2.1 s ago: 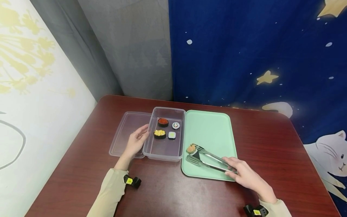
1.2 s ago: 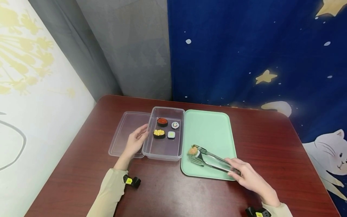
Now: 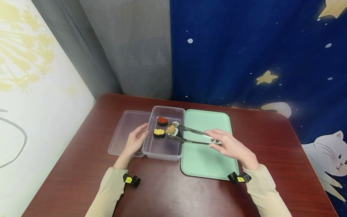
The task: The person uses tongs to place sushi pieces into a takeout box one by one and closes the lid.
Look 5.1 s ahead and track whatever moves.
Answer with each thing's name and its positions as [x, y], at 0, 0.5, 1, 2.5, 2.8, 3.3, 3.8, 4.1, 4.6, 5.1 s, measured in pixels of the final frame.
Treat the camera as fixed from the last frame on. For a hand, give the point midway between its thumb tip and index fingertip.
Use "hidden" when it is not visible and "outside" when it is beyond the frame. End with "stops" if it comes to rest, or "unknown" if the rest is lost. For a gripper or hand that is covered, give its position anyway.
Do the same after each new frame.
metal tongs: [194, 136] [181, 139] [178, 141] [186, 135] [197, 132] [220, 128] [238, 131] [244, 134] [251, 141] [250, 144]
cone-shaped sushi hand roll: [175, 131] [162, 139] [159, 144] [161, 148] stops
right hand: [204, 140] [189, 139] [183, 141] [194, 137] [205, 136] [227, 136] [243, 139] [248, 142] [252, 147] [251, 148]

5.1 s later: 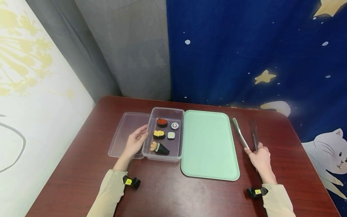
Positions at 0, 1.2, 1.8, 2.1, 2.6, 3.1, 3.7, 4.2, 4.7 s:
clear plastic lid: [130, 134] [130, 134] [130, 134] [130, 134] [130, 134] [130, 134] [130, 134] [131, 133] [124, 138]
left hand: [144, 130] [143, 129] [133, 131] [121, 131] [108, 135] [107, 137] [109, 135] [109, 135] [103, 137]
right hand: [251, 147] [245, 141] [215, 126] [195, 123] [163, 125] [133, 134] [121, 140] [126, 138] [130, 136]

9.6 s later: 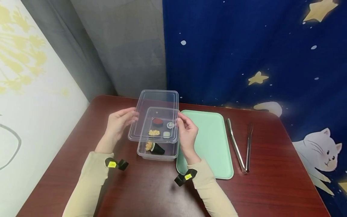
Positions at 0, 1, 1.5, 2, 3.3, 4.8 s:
clear plastic lid: [156, 115] [160, 129] stops
left hand: [132, 111] [140, 124] [140, 129] [141, 116] [137, 149] [138, 150]
right hand: [175, 115] [177, 130] [177, 132] [178, 118] [173, 149] [172, 154]

